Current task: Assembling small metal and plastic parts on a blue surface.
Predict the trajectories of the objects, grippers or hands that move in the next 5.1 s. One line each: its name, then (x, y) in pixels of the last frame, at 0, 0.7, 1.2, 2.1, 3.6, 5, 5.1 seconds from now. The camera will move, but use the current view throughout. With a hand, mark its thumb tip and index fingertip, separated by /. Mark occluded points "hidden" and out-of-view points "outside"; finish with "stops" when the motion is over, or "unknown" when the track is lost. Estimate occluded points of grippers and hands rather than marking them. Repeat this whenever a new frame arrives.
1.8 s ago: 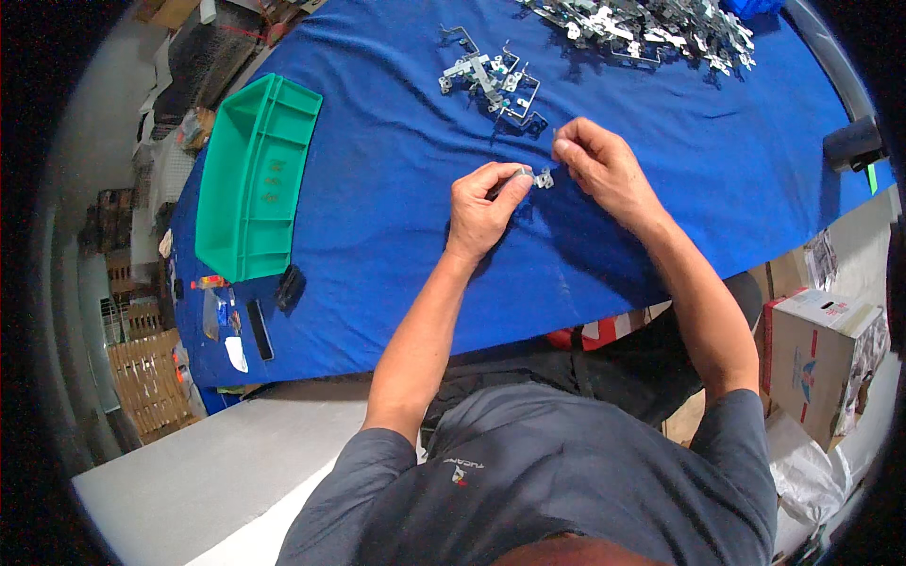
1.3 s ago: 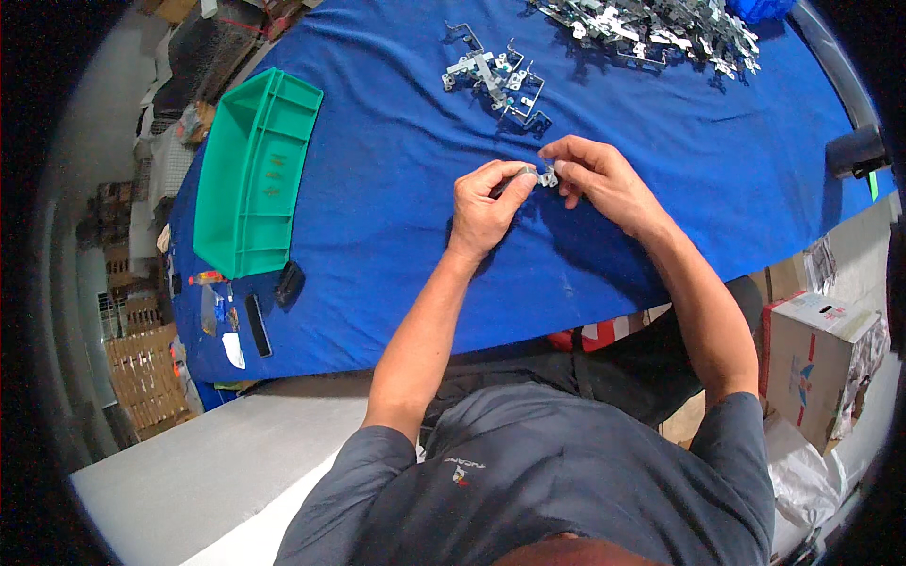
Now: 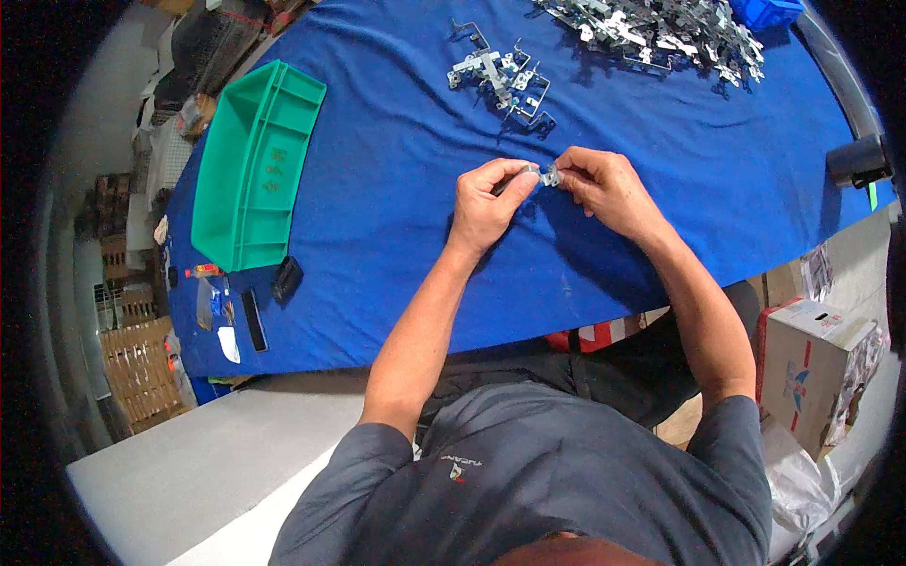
small metal bracket: (542, 175) (549, 184) (506, 157) (516, 161) (542, 171) (554, 179) (547, 174)
thin metal pin: (555, 171) (533, 240) (520, 259) (534, 167) (555, 170) (559, 163) (561, 160)
left hand: (532, 174)/(535, 168) (540, 185)/(540, 178) (490, 154)/(503, 153) (499, 155)/(515, 160) (533, 174)/(535, 165) (546, 184)/(545, 175) (540, 179)/(541, 169)
right hand: (558, 178)/(558, 177) (554, 171)/(547, 174) (531, 253)/(529, 245) (542, 173)/(542, 172) (561, 174)/(558, 178) (560, 159)/(556, 160) (568, 157)/(567, 160)

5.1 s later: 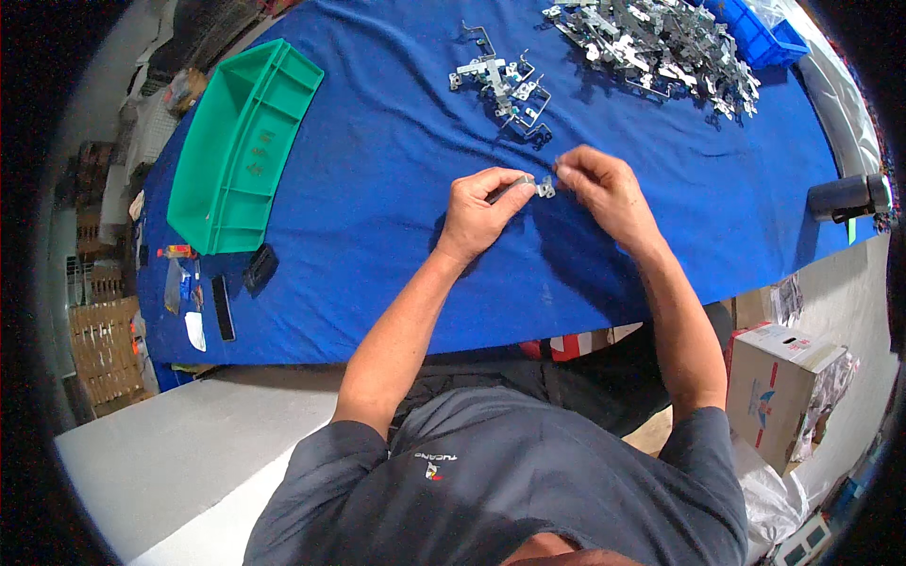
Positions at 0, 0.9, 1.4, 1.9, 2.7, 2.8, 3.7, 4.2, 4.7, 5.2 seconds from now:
right hand: (562, 171)/(559, 174) (562, 176)/(559, 178) (554, 178)/(544, 180) (554, 190)/(551, 193) (566, 156)/(558, 158) (559, 180)/(556, 186) (568, 155)/(561, 159) (552, 190)/(554, 192) (553, 184)/(553, 181) (555, 183)/(556, 195)

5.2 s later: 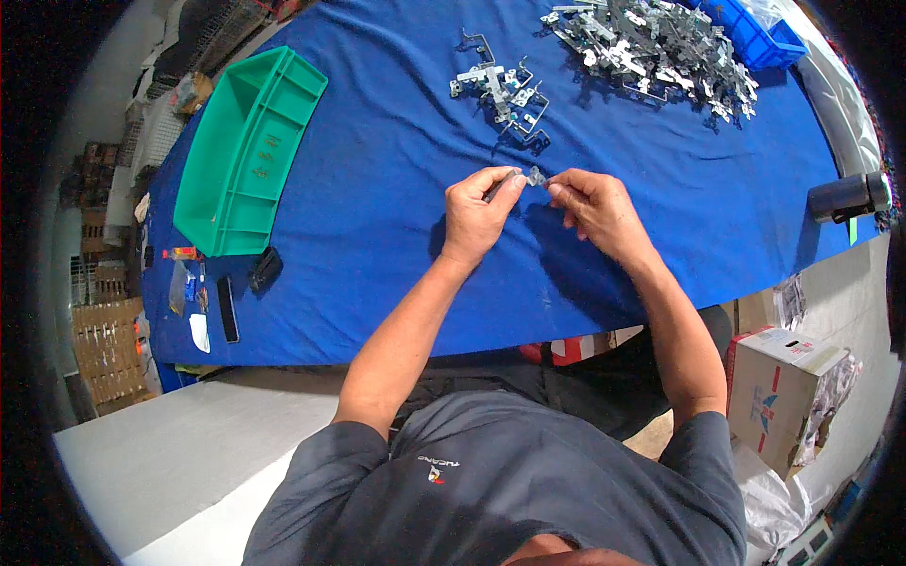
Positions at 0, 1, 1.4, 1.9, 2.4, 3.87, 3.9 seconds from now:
right hand: (553, 188)/(555, 199) (557, 187)/(558, 187) (549, 194)/(550, 194) (549, 177)/(556, 170) (552, 194)/(555, 193) (548, 186)/(554, 182) (549, 181)/(555, 176)

